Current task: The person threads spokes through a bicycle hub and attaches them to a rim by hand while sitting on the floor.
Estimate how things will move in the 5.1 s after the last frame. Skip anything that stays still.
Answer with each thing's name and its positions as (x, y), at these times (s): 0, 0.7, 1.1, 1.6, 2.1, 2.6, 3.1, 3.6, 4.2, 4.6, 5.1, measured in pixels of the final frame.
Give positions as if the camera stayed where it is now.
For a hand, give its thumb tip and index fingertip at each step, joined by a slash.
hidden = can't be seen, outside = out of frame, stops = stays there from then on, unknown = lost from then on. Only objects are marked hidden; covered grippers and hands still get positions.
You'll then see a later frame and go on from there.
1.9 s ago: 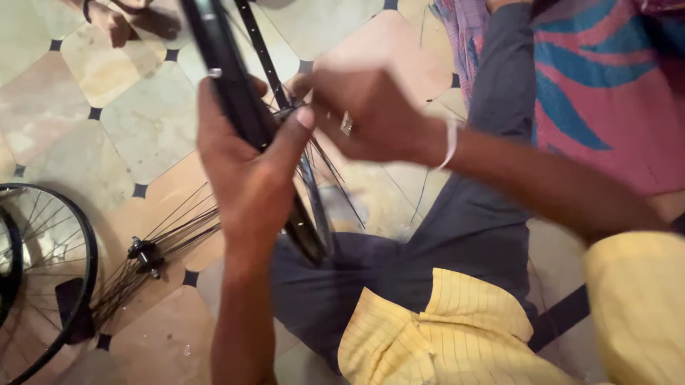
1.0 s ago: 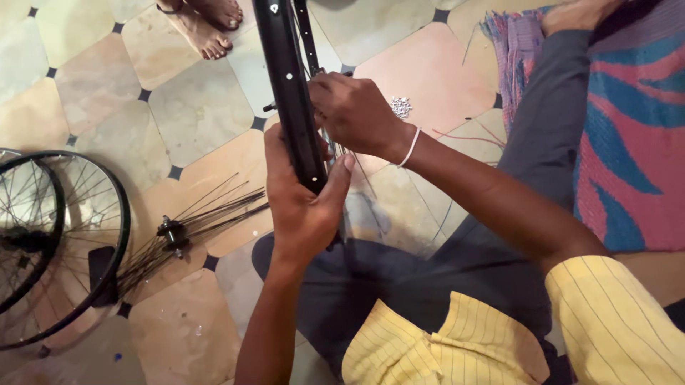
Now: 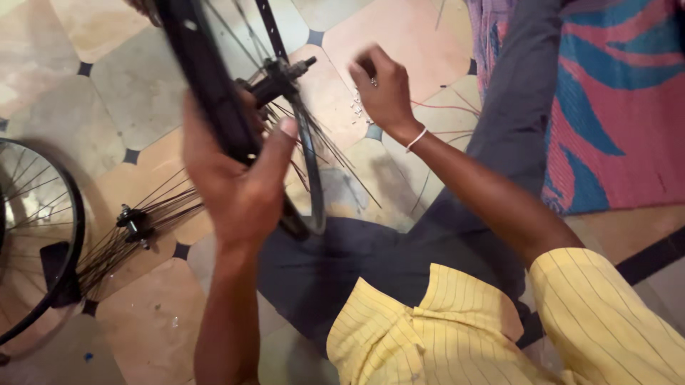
black bicycle rim with hub and loose spokes: (241, 96) (220, 77) (245, 82) (250, 111) (253, 119) (248, 124) (234, 111) (264, 60) (288, 50) (271, 48) (273, 88)
left hand: (290, 116)/(249, 101) (288, 106)/(241, 84) (309, 114)/(267, 75) (295, 119)/(258, 70) (305, 103)/(284, 88) (295, 112)/(265, 84) (291, 97)/(260, 77) (283, 153)/(180, 100) (298, 177)/(263, 166) (301, 168)/(248, 130) (339, 170)/(284, 109)
right hand: (349, 73)/(355, 71) (369, 74)/(370, 69) (237, 67)/(217, 55) (227, 98)/(183, 92) (239, 73)/(239, 50) (208, 98)/(246, 58) (227, 75)/(282, 48) (300, 149)/(285, 141) (287, 87)/(298, 93) (314, 103)/(307, 94) (289, 105)/(283, 109)

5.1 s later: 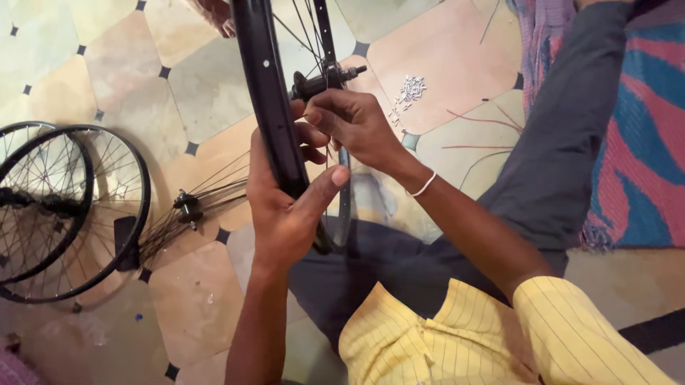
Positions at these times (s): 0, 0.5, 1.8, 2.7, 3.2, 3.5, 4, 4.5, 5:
black bicycle rim with hub and loose spokes: (289, 96) (277, 99) (245, 91) (264, 129) (260, 124) (262, 129) (265, 132) (258, 123) (252, 94)
left hand: (344, 170)/(299, 115) (335, 172)/(288, 113) (305, 142)/(269, 111) (307, 155)/(255, 91) (307, 149)/(268, 100) (308, 147)/(267, 103) (307, 146)/(276, 104) (304, 134)/(269, 103) (298, 138)/(286, 117)
right hand: (311, 115)/(308, 119) (307, 121)/(302, 121) (363, 54)/(367, 47) (229, 128)/(173, 132) (231, 136)/(248, 96) (238, 127)/(258, 94) (226, 108)/(233, 94) (284, 89)/(294, 79) (403, 103)/(405, 96)

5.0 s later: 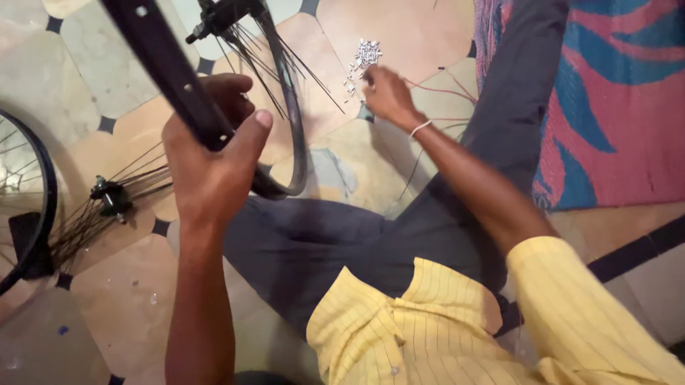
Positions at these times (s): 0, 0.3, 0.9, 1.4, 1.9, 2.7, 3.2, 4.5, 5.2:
black bicycle rim with hub and loose spokes: (209, 53) (248, 12) (248, 15) (286, 50) (268, 51) (257, 43) (251, 43) (240, 44) (256, 44)
left hand: (268, 113)/(251, 87) (297, 127)/(268, 97) (340, 136)/(282, 85) (352, 145)/(315, 115) (341, 146)/(309, 122) (358, 98)/(318, 57) (368, 98)/(329, 68) (343, 100)/(305, 70) (356, 115)/(323, 87)
right hand: (364, 84)/(366, 77) (360, 108)/(360, 101) (379, 30)/(370, 24) (315, 66)/(302, 49) (307, 77)/(284, 60) (336, 85)/(275, 78) (354, 130)/(271, 107) (289, 115)/(313, 83) (279, 120)/(303, 103)

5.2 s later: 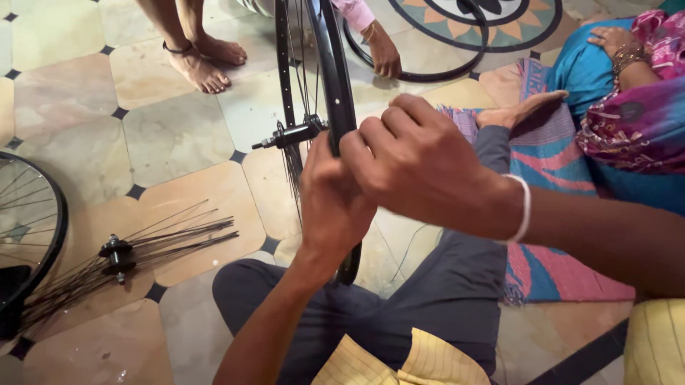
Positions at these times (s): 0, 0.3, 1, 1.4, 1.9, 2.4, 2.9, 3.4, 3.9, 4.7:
black bicycle rim with hub and loose spokes: (326, 126) (327, 129) (301, 122) (294, 125) (284, 135) (274, 140) (276, 150) (280, 146) (286, 133) (306, 129)
left hand: (380, 171)/(361, 154) (369, 172)/(353, 158) (301, 162)/(272, 139) (315, 207)/(255, 165) (308, 209)/(246, 179) (302, 217)/(250, 178) (323, 222)/(277, 179) (326, 228)/(293, 180) (321, 219)/(294, 194) (349, 187)/(324, 159)
right hand: (348, 160)/(365, 150) (347, 153)/(384, 154) (310, 186)/(308, 184) (297, 189)/(293, 182) (275, 182)/(272, 172) (279, 186)/(276, 181) (272, 177)/(266, 182) (291, 181)/(279, 183) (348, 197)/(347, 190) (361, 131)/(359, 121)

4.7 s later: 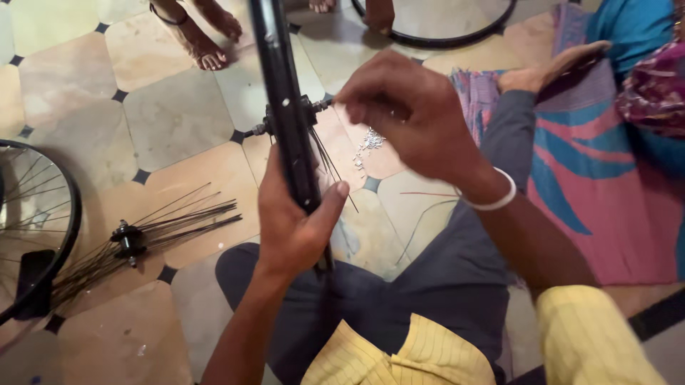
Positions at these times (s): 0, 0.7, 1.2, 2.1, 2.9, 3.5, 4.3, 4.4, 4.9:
black bicycle rim with hub and loose spokes: (291, 120) (318, 117) (322, 120) (308, 122) (285, 127) (279, 128) (316, 148) (315, 148) (308, 149)
left hand: (345, 184)/(315, 153) (365, 179)/(343, 149) (368, 183)/(351, 169) (356, 181)/(340, 161) (336, 215)/(319, 194) (332, 200)/(301, 159) (368, 214)/(343, 167) stops
right hand: (359, 114)/(356, 102) (350, 170)/(315, 155) (359, 166)/(359, 159) (335, 156)/(344, 150) (380, 159)/(385, 154) (379, 167)/(383, 163) (336, 181)/(312, 156) (335, 182)/(307, 157) (328, 188)/(305, 167)

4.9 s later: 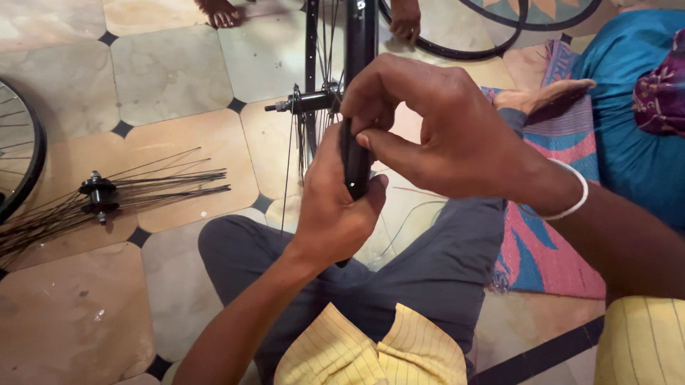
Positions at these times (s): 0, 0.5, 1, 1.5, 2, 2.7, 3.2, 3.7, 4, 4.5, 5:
black bicycle rim with hub and loose spokes: (340, 105) (343, 99) (347, 103) (329, 109) (322, 119) (320, 120) (330, 115) (325, 111) stops
left hand: (382, 177)/(368, 126) (382, 182)/(369, 136) (383, 177)/(372, 138) (334, 152)/(312, 121) (326, 172)/(298, 125) (319, 179)/(302, 141) (322, 182)/(304, 146) (327, 186)/(305, 150) (326, 187)/(306, 151) (323, 191)/(302, 157) (318, 191)/(297, 156)
right hand: (367, 137)/(353, 109) (357, 145)/(338, 124) (369, 159)/(361, 138) (335, 145)/(306, 122) (331, 176)/(296, 145) (315, 182)/(284, 163) (334, 184)/(303, 157) (317, 185)/(288, 158) (326, 181)/(297, 116) (318, 187)/(297, 123) (320, 191)/(290, 164)

